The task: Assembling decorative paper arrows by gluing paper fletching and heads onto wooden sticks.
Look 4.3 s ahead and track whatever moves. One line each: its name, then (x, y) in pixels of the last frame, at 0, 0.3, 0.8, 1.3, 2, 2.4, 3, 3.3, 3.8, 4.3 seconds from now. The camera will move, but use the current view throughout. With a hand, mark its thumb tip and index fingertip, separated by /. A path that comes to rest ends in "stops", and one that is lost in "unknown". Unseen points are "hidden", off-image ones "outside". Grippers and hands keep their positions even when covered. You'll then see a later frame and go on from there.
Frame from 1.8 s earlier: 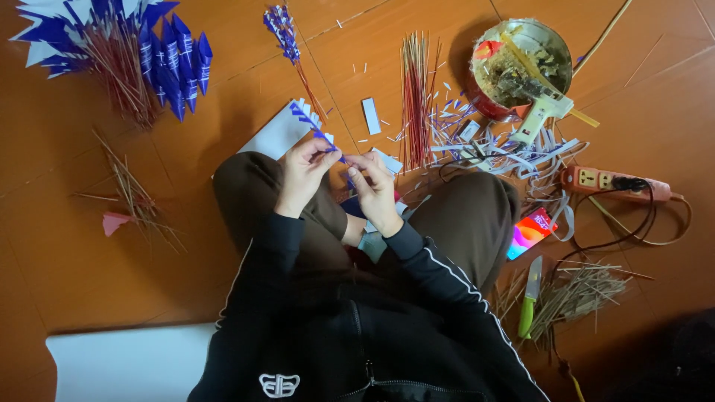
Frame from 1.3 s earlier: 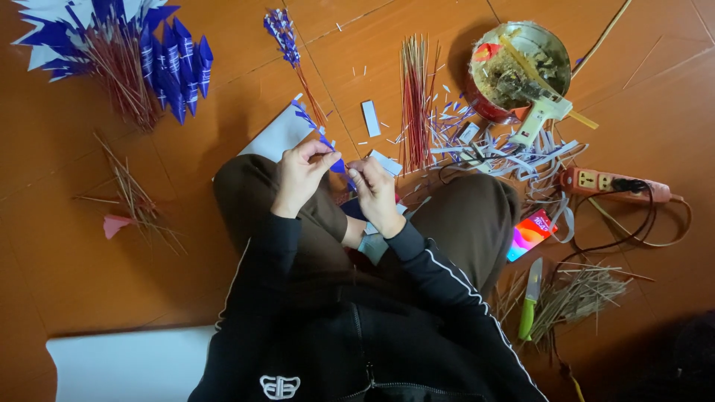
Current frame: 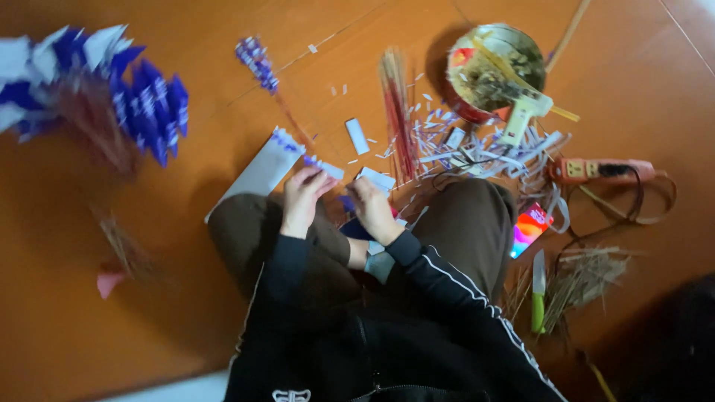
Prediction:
thin stick wrapped with blue and white paper fringe: (324, 173) (353, 171) (350, 183) (305, 183) (239, 219) (237, 220) (235, 225) (234, 236) (222, 229) (223, 228)
white hot glue gun: (525, 107) (525, 107) (538, 111) (495, 147) (360, 212) (363, 208) (452, 140) (484, 120) (490, 122) (490, 122)
left hand: (326, 171)/(323, 170) (334, 176)/(331, 175) (337, 186)/(335, 187) (309, 167)/(305, 168) (282, 175)/(279, 175) (283, 175)/(280, 175) (285, 179)/(284, 180) (291, 181)/(290, 182) (288, 178)/(287, 184) (286, 176)/(284, 176)
right hand: (348, 189)/(348, 189) (368, 194)/(367, 188) (530, 125)/(524, 132) (458, 158)/(471, 150) (368, 228)/(372, 211) (367, 226)/(374, 207) (442, 140)/(447, 144) (475, 113)/(485, 110) (323, 215)/(331, 204) (325, 205)/(333, 206)

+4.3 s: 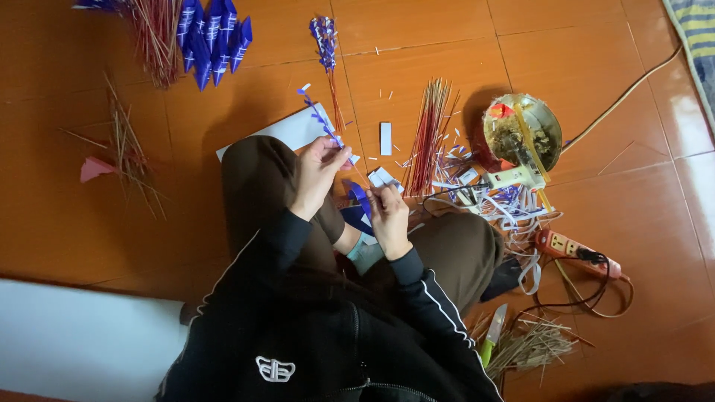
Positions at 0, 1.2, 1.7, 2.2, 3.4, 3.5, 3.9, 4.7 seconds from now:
thin stick wrapped with blue and white paper fringe: (346, 156) (318, 152) (352, 110) (330, 76) stops
long blue paper strip: (360, 198) (360, 198) (360, 198) (360, 198) (372, 179) (371, 181) (370, 197) (361, 199)
left hand: (347, 149)/(342, 149) (325, 147)/(303, 129) (319, 142)/(311, 131) (318, 142)/(321, 136) (355, 154)/(354, 160) (360, 154)/(363, 147) (371, 177)/(369, 173) (364, 178)/(362, 174)
right hand: (367, 190)/(373, 194) (345, 209)/(354, 206) (361, 155)/(356, 157) (400, 172)/(400, 167) (385, 192)/(375, 186) (383, 195)/(375, 188) (380, 199)/(373, 187) (419, 135)/(420, 137)

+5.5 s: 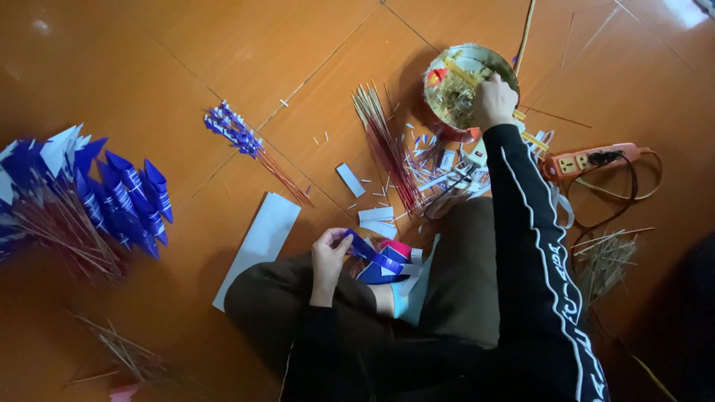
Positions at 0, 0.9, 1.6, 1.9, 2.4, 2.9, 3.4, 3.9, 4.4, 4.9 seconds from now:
long blue paper strip: (370, 252) (369, 252) (331, 308) (334, 317) (341, 312) (351, 307) (350, 303) (322, 303) (315, 296) (285, 302)
thin wooden stick: (534, 111) hidden (378, 282) (389, 290) (393, 291) (408, 292) (404, 289) (371, 291) (359, 288) (344, 281)
left hand: (351, 239)/(350, 233) (341, 230)/(339, 225) (295, 296)/(289, 290) (297, 308)/(291, 298) (308, 298)/(302, 290) (330, 306)/(308, 281) (326, 292)/(324, 284) (307, 279)/(305, 279) (302, 282)/(303, 284) (263, 286)/(265, 289)
right hand: (484, 90)/(488, 90) (456, 115)/(452, 109) (360, 277)/(349, 285) (360, 283)/(348, 289) (357, 290)/(338, 289) (359, 277)/(325, 286) (358, 283)/(326, 293) (340, 290)/(322, 289) (332, 285)/(312, 281) (325, 277)/(330, 270)

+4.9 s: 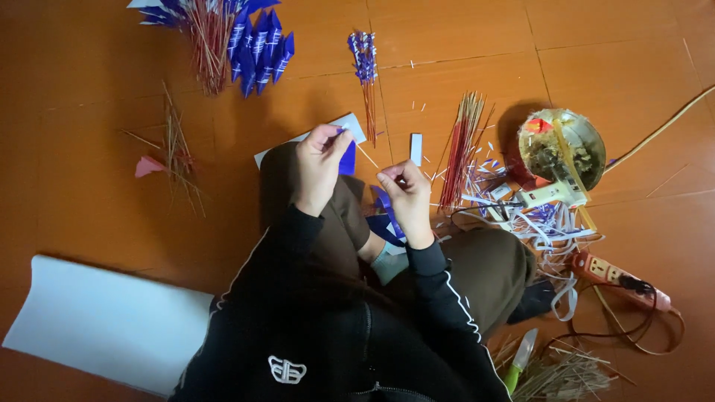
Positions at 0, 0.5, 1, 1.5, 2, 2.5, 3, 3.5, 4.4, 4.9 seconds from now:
long blue paper strip: (347, 162) (347, 161) (356, 157) (365, 167) (366, 170) (364, 170) (364, 171) (361, 173) (367, 163) (366, 162)
thin wooden stick: (392, 181) (384, 185) (389, 181) (389, 182) (386, 179) (381, 176) (380, 170) (379, 169) (377, 164) (376, 163)
left hand: (350, 133)/(347, 137) (350, 130)/(341, 132) (367, 144)/(362, 142) (373, 150)/(368, 146) (373, 152)/(368, 146) (374, 148)/(368, 144) (373, 149)/(366, 152) (378, 154)/(368, 152) stops

